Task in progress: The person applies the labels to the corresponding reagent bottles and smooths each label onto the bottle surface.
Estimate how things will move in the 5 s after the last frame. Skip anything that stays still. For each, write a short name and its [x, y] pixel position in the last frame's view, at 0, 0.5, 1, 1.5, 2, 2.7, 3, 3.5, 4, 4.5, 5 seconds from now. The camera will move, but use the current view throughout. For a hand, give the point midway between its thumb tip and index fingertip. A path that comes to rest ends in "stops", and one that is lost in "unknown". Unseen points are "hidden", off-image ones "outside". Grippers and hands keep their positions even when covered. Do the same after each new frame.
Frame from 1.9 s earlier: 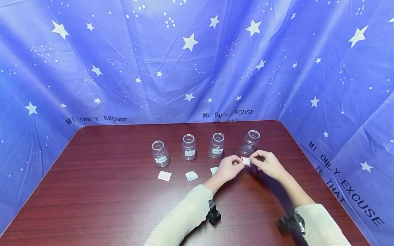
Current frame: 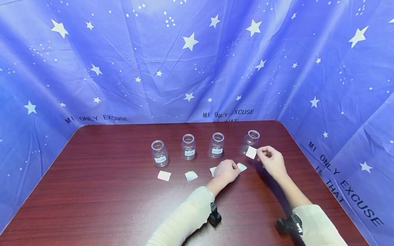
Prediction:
white printed adhesive label: [251, 152] [249, 153] [248, 154] [245, 153] [242, 153] [241, 151] [241, 151] [243, 155] [248, 154] [249, 151] [251, 150]
left hand: [241, 172] [239, 170] [239, 169] [244, 157] [242, 151] [240, 153] [239, 153] [242, 155] [246, 154] [247, 152] [249, 151]
right hand: [262, 151] [260, 153] [258, 153] [254, 153] [249, 154] [246, 159] [246, 160] [253, 155] [257, 155] [258, 153] [260, 151]

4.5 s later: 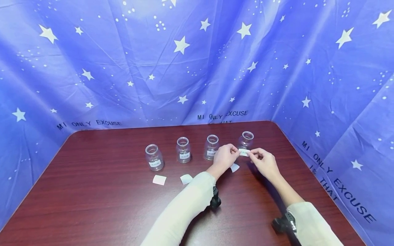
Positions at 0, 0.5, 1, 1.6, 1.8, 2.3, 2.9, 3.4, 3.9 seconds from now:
left hand: [241, 153] [243, 152] [243, 151] [242, 146] [241, 144] [243, 145] [242, 145] [241, 147] [244, 152]
right hand: [253, 154] [254, 152] [254, 151] [255, 149] [255, 146] [252, 145] [255, 145] [253, 147] [256, 147]

